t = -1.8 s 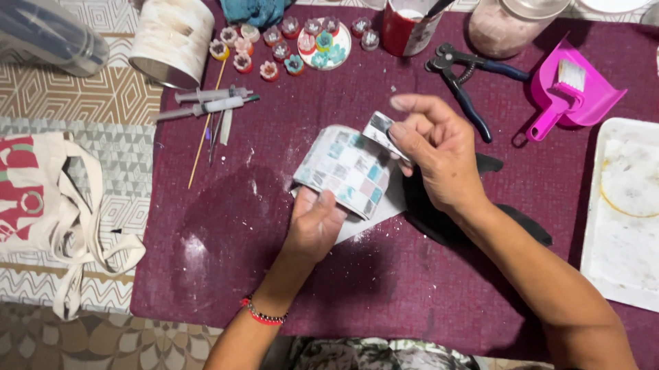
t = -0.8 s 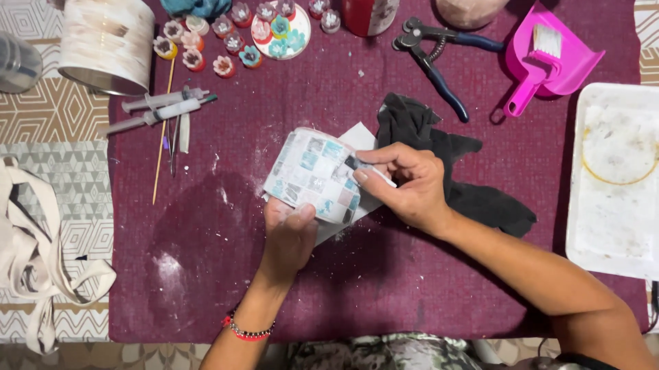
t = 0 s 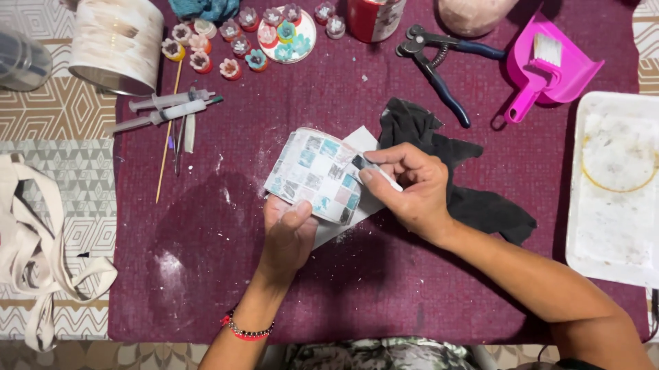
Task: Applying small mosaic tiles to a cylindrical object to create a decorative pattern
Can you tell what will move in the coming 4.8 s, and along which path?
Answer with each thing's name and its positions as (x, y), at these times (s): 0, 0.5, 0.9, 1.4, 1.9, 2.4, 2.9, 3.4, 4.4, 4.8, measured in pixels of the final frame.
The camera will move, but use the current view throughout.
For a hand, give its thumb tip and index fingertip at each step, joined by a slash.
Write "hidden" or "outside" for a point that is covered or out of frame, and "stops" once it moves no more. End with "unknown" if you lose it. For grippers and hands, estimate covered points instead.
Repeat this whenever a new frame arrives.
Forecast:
small folded sandpaper piece: (371, 169) (373, 170) (362, 181) (362, 175) (359, 177) (358, 178) (358, 179) (359, 179) (367, 179) (374, 154)
right hand: (365, 173)/(368, 154) (368, 173)/(371, 157) (358, 187)/(362, 171) (356, 182)/(362, 166) (354, 184)/(359, 168) (352, 185)/(358, 169) (354, 185)/(360, 170) (354, 185)/(362, 170) (360, 182)/(365, 170) (367, 159)/(375, 144)

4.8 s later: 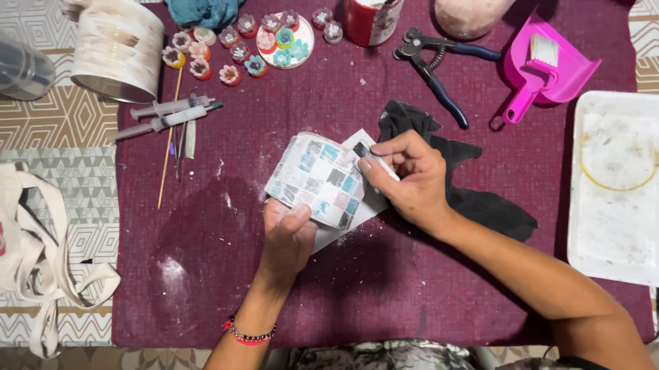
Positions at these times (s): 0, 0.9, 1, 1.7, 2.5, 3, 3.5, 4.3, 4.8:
small folded sandpaper piece: (372, 157) (367, 169) (371, 159) (366, 167) (355, 186) (355, 187) (353, 189) (354, 195) (358, 192)
right hand: (365, 162)/(372, 148) (361, 171)/(368, 158) (365, 164)/(372, 149) (358, 173)/(366, 160) (348, 190)/(354, 176) (348, 191)/(357, 176) (348, 194)/(355, 179) (347, 200)/(357, 188) (353, 198)/(362, 186)

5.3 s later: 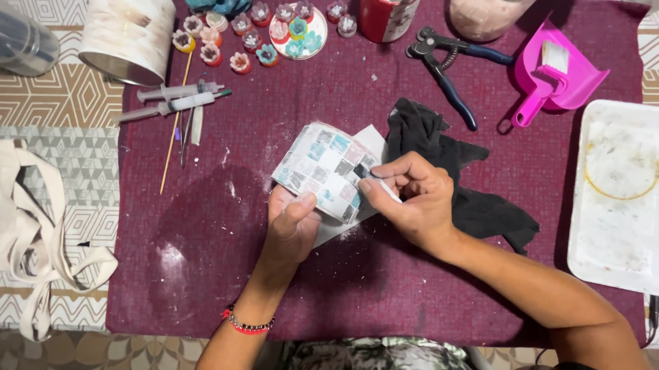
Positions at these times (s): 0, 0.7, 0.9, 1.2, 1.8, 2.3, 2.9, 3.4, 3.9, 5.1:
small folded sandpaper piece: (372, 179) (368, 178) (364, 188) (365, 191) (365, 182) (363, 184) (358, 194) (358, 199) (362, 193) (354, 190)
right hand: (366, 185)/(375, 173) (363, 184)/(373, 171) (359, 193)/(369, 180) (358, 196)/(368, 183) (360, 187)/(369, 175) (356, 191)/(366, 176) (349, 201)/(360, 188) (351, 205)/(361, 194) (354, 202)/(366, 187) (350, 200)/(357, 184)

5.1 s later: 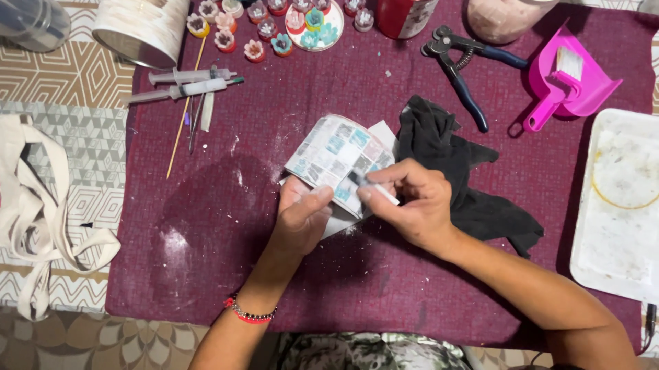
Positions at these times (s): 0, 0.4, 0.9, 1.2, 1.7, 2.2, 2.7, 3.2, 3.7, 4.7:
small folded sandpaper piece: (368, 185) (370, 186) (370, 187) (369, 190) (383, 175) (393, 156) (395, 158) (394, 155) (416, 134) (403, 150)
left hand: (333, 187)/(344, 150) (333, 187)/(348, 154) (326, 184)/(341, 152) (328, 180)/(344, 151) (338, 188)/(351, 154) (345, 195)/(356, 160) (347, 200)/(356, 160) (351, 202)/(361, 160) (344, 201)/(352, 164) (349, 201)/(361, 163)
right hand: (363, 195)/(371, 179) (366, 190)/(370, 176) (364, 191)/(369, 180) (363, 196)/(370, 185) (374, 181)/(387, 172) (386, 164)/(398, 153) (386, 162)/(397, 154) (390, 159)/(399, 146) (412, 139)/(423, 117) (393, 152)/(395, 136)

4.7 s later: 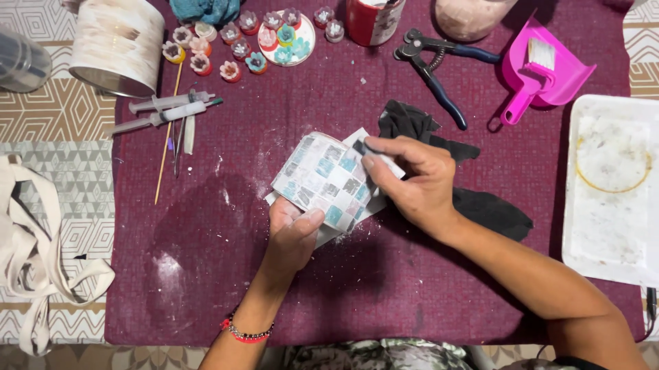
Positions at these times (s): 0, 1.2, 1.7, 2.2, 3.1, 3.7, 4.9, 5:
small folded sandpaper piece: (375, 156) (378, 153) (367, 167) (363, 174) (358, 188) (354, 193) (353, 184) (352, 187)
right hand: (365, 159)/(365, 144) (368, 156)/(373, 136) (362, 174)/(363, 153) (356, 179)/(355, 159) (350, 196)/(349, 176) (345, 196)/(342, 178) (355, 186)/(355, 172) (353, 191)/(353, 175)

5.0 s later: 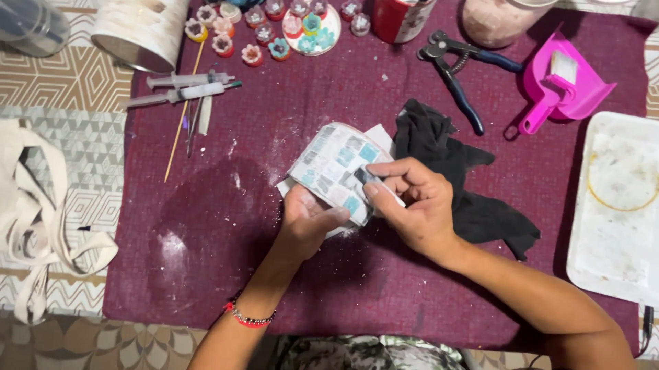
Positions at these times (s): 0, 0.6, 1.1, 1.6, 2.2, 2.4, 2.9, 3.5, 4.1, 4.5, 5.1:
mosaic-tiled cylindrical pot: (339, 173) (336, 173) (344, 163) (339, 170) (345, 169) (338, 163) (333, 170) (327, 163) stops
small folded sandpaper piece: (369, 182) (363, 185) (389, 151) (365, 171) (347, 167) (344, 160) (364, 159) (355, 175) (360, 172) (358, 175) (358, 185)
left hand: (350, 212)/(356, 172) (355, 216)/(357, 170) (334, 201)/(338, 168) (299, 175)/(322, 204) (318, 190)/(333, 185) (348, 206)/(346, 170) (282, 158)/(341, 161) (301, 183)/(314, 136) (322, 191)/(322, 139) stops
right hand: (370, 186)/(371, 170) (368, 187)/(367, 170) (392, 159)/(398, 134) (369, 178)/(369, 157) (351, 169)/(342, 144) (352, 164)/(343, 142) (375, 161)/(369, 143) (363, 179)/(354, 160) (353, 178)/(353, 159) (356, 184)/(352, 160) (352, 192)/(350, 172)

